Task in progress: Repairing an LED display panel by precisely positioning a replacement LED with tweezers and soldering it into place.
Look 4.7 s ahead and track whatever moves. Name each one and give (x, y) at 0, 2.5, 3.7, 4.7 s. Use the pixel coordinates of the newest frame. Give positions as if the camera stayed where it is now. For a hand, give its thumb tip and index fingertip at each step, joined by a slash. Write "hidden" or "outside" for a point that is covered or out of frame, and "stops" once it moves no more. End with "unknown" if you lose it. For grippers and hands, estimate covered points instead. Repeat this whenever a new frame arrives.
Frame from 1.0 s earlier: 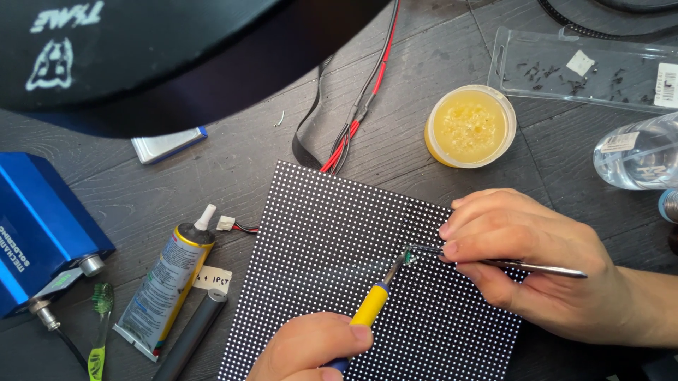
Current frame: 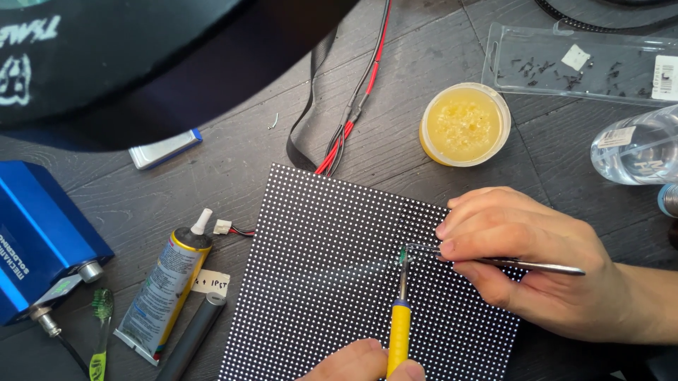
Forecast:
yellow and blue soldering iron: (399, 339) (355, 345) (326, 255) outside
black metal tweezers: (502, 261) (497, 257) (591, 289) outside
left hand: (419, 365)/(399, 366) (350, 303)/(332, 276) (377, 297)/(372, 293) outside
right hand: (462, 271)/(448, 256) (459, 265)/(446, 251) (551, 297)/(549, 287) outside

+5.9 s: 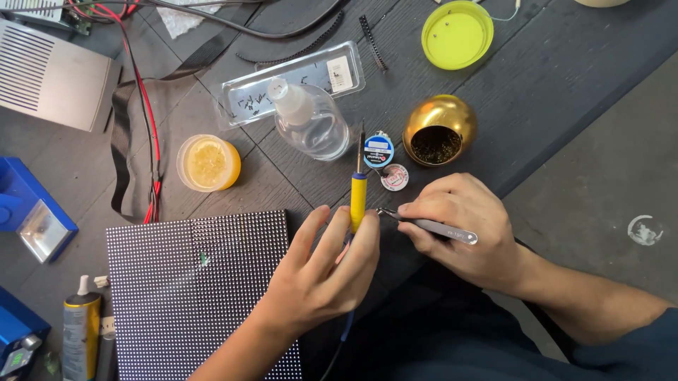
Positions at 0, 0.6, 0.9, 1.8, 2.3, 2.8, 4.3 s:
yellow and blue soldering iron: (358, 205) (375, 207) (367, 209) hidden hidden (156, 347) outside
black metal tweezers: (429, 224) (441, 221) (454, 219) (455, 231) (384, 231) (358, 267) (320, 241)
left hand: (369, 238)/(375, 223) (388, 256)/(389, 219) (381, 254)/(379, 220) unknown
right hand: (400, 226)/(403, 212) (410, 221)/(413, 210) (423, 210)/(427, 206) (426, 227)/(400, 226) (384, 232)/(357, 223) (342, 255)/(335, 251) (311, 222)/(297, 221)

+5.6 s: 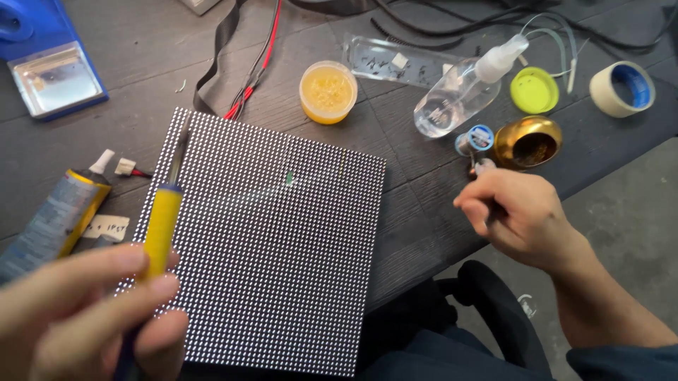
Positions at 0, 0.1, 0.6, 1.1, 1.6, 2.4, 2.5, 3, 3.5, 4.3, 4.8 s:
yellow and blue soldering iron: (159, 238) (142, 219) (136, 228) outside outside outside outside (16, 42) stops
black metal tweezers: (492, 208) (486, 234) (413, 259) (422, 229) (431, 227) (426, 241) (431, 241) (377, 341) (231, 201) (210, 181) (206, 158)
left hand: (160, 298)/(158, 286) (161, 292)/(138, 263) (130, 333)/(59, 301) unknown
right hand: (469, 203)/(462, 202) (463, 226)/(456, 220) (413, 260)/(388, 240) (411, 233)/(392, 221) (426, 230)/(404, 217) (426, 254)/(409, 238) (437, 256)/(416, 247) (406, 330)/(397, 340) (332, 250)/(333, 169) (335, 253)/(312, 164) (351, 277)/(323, 246)

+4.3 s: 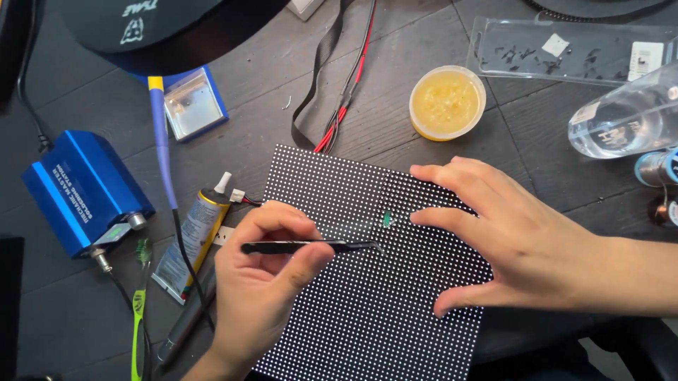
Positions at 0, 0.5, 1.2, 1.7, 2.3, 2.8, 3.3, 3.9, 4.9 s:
black metal tweezers: (307, 247) (304, 226) (340, 232) (337, 239) stops
left hand: (324, 247)/(308, 234) (336, 224)/(322, 221) (363, 218)/(351, 225) (363, 222)/(353, 232) (363, 225)/(353, 235) stops
right hand: (437, 317)/(418, 217) (454, 379)/(422, 327) (455, 326)/(400, 305) (444, 314)/(394, 301) (444, 311)/(395, 299) (445, 309)/(396, 297) (445, 309)/(396, 298) (444, 311)/(396, 301) (444, 304)/(395, 300)

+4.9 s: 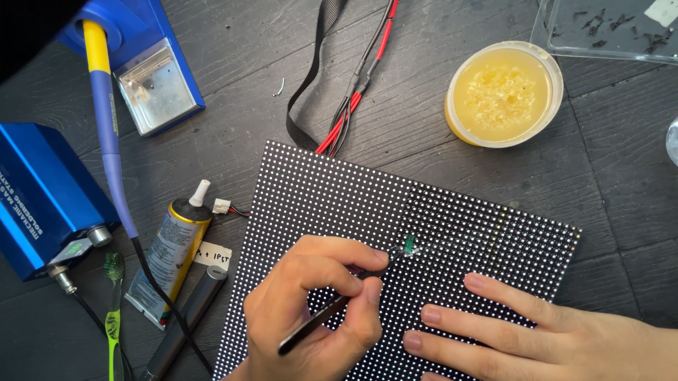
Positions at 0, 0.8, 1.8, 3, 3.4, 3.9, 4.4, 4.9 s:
black metal tweezers: (337, 305) (344, 305) (344, 307) (351, 303) stops
left hand: (374, 278)/(358, 292) (383, 279)/(367, 295) (381, 280)/(364, 294) (388, 279)/(371, 291) (390, 279)/(372, 287) (392, 278)/(376, 290) stops
right hand: (481, 373)/(414, 364) outside/(416, 368) outside/(415, 365) outside/(417, 364) outside/(417, 364) outside/(415, 363) outside/(417, 363) outside/(416, 362)

